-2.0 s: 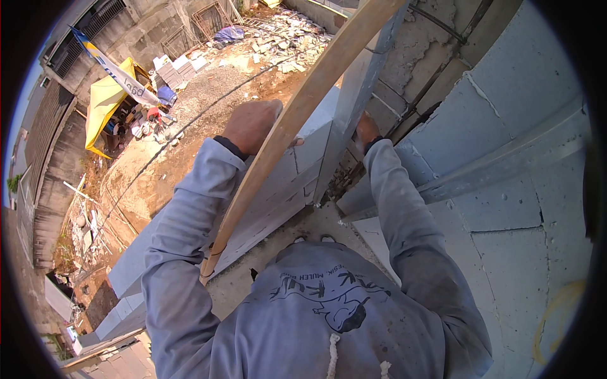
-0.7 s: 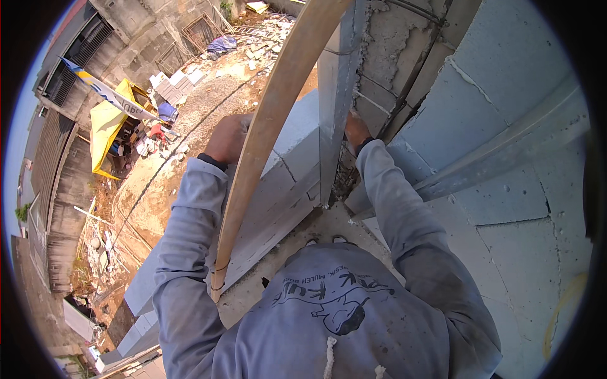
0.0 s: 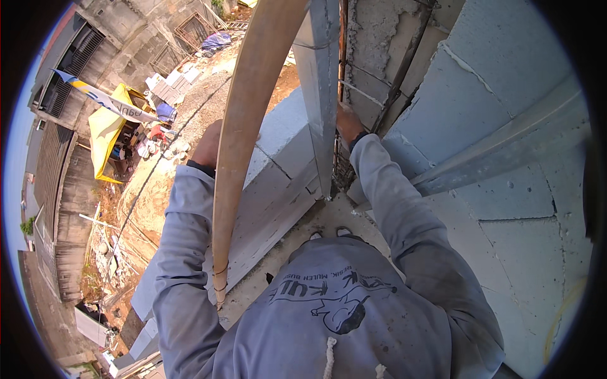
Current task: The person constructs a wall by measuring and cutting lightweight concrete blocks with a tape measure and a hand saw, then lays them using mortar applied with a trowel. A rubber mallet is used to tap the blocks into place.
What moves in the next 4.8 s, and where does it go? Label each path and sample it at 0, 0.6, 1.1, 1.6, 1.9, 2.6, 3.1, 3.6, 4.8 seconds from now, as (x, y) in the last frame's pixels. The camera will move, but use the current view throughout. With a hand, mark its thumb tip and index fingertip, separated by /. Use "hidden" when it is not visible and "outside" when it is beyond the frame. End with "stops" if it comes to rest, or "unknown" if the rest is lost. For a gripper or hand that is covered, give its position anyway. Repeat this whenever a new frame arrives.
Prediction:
left hand: (253, 137)/(251, 133) (258, 135)/(251, 132) (251, 133)/(246, 137) (253, 131)/(246, 136) (251, 136)/(244, 132) (213, 212)/(214, 186) (155, 307)/(148, 273) (338, 352)/(343, 356) (350, 369)/(357, 369)
right hand: (328, 98)/(323, 99) (329, 102)/(326, 103) (315, 97)/(311, 106) (322, 98)/(316, 106) (321, 107)/(318, 93) (328, 94)/(324, 100) (343, 87)/(333, 94) (345, 213)/(348, 203) (352, 338)/(352, 333)

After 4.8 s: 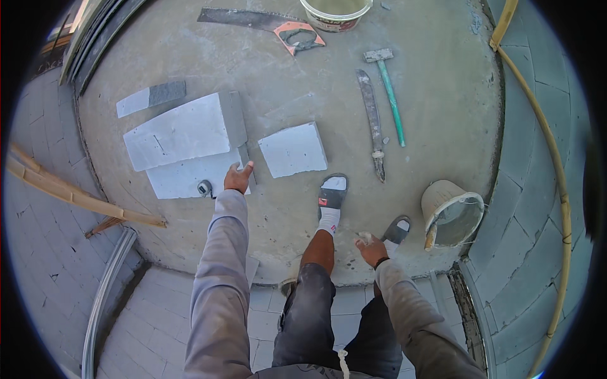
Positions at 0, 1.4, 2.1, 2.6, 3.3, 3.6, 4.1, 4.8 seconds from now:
small lightweight concrete block: (293, 150) (328, 150) stops
long-bladed machete: (373, 125) (382, 112) (323, 133) (328, 133) (308, 137) (315, 131) (319, 123) (317, 129)
left hand: (253, 162)/(238, 163) (327, 168)/(311, 145) stops
right hand: (355, 242)/(357, 237) (385, 154)/(397, 148) (351, 170)/(356, 166) (356, 165)/(356, 167) (357, 179)/(357, 180) (354, 173)/(357, 176) (358, 172)/(354, 177) (352, 167)/(353, 169)

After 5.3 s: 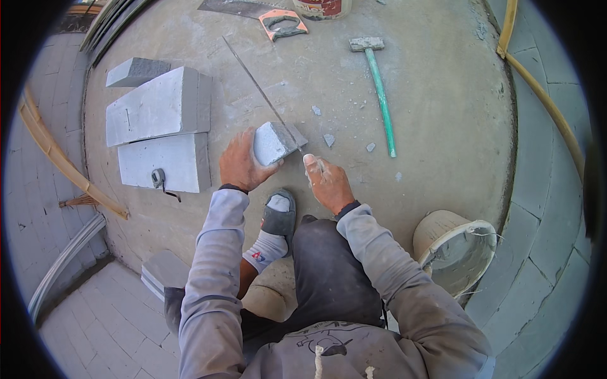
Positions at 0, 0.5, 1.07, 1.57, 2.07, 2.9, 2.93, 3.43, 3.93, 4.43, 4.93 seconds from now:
long-bladed machete: (269, 103) (244, 104) (281, 108) (291, 115) (263, 106) (267, 83) (267, 83) (277, 108) (292, 114) (277, 114) (274, 114)
right hand: (307, 159)/(310, 169) (296, 164)/(302, 175) (305, 156)/(313, 169) (318, 155)/(322, 171) (305, 155)/(312, 169) (307, 152)/(309, 165) (309, 153)/(311, 166) (309, 154)/(311, 169) (312, 153)/(319, 167) (308, 156)/(313, 178) (311, 157)/(315, 174)

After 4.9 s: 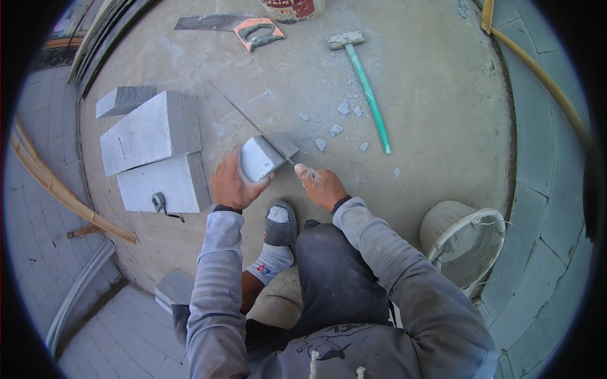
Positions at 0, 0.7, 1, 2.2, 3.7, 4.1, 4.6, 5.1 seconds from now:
long-bladed machete: (256, 129) (269, 129) (255, 128) (265, 146) (255, 144) (259, 143) (274, 132) (268, 141)
right hand: (298, 168)/(306, 183) (301, 159)/(313, 183) (297, 164)/(306, 177) (309, 176)/(321, 187) (306, 177)/(319, 190) (302, 178)/(311, 189) (302, 168)/(314, 183) (305, 173)/(315, 190)

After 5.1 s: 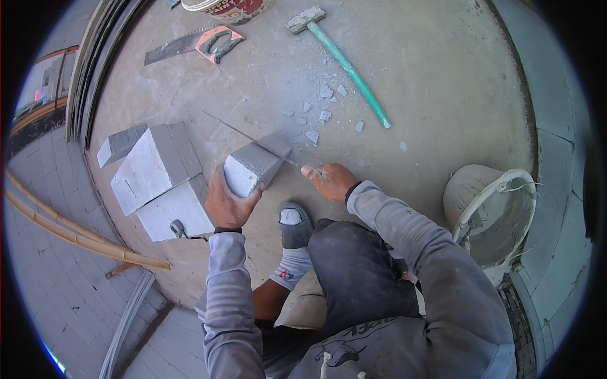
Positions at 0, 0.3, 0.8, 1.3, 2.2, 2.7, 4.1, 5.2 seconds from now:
small lightweight concrete block: (254, 166) (255, 167) (252, 166) (256, 166) (255, 165) (297, 173) (360, 164) (366, 163)
long-bladed machete: (258, 144) (270, 143) (239, 155) (270, 140) (338, 133) hidden hidden hidden
wooden-handled trowel: (463, 246) (463, 246) (463, 246) (463, 246) (463, 246) (463, 246) (509, 265) (486, 247)
left hand: (259, 186)/(224, 162) (261, 188)/(225, 164) (260, 187)/(224, 164) (259, 183)/(223, 161) (257, 182)/(221, 159) (282, 181)/(252, 162) (352, 183)/(316, 141) (354, 199)/(297, 144)
right hand: (305, 168)/(323, 182) (309, 166)/(327, 177) (299, 173)/(316, 180) (305, 164)/(322, 175) (344, 155)/(359, 155) (468, 202)/(472, 195) (497, 254)/(501, 251) (463, 271)/(461, 267)

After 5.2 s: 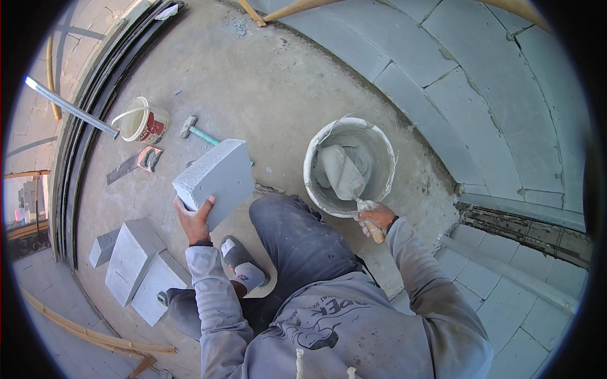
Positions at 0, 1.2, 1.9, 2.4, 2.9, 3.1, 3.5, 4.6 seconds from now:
small lightweight concrete block: (216, 182) (315, 187) (290, 185) (288, 175) (239, 173) (226, 174) (208, 172) (204, 117)
wooden-handled trowel: (352, 187) (360, 152) (330, 145) (307, 141) (318, 126) (321, 127) (328, 117) (359, 164)
left hand: (212, 198)/(187, 189) (293, 213)/(269, 157) (264, 220)/(230, 160) (266, 213)/(230, 153) (221, 222)/(184, 172) (208, 227)/(172, 178) (185, 235)/(154, 189) (150, 196)/(151, 145)
right hand: (357, 218)/(358, 217) (400, 189)/(401, 164) (386, 175)/(395, 146) (378, 166)/(385, 137) (367, 147)/(382, 131) (354, 144)/(371, 128) (330, 165)/(352, 152) (329, 222)/(362, 197)

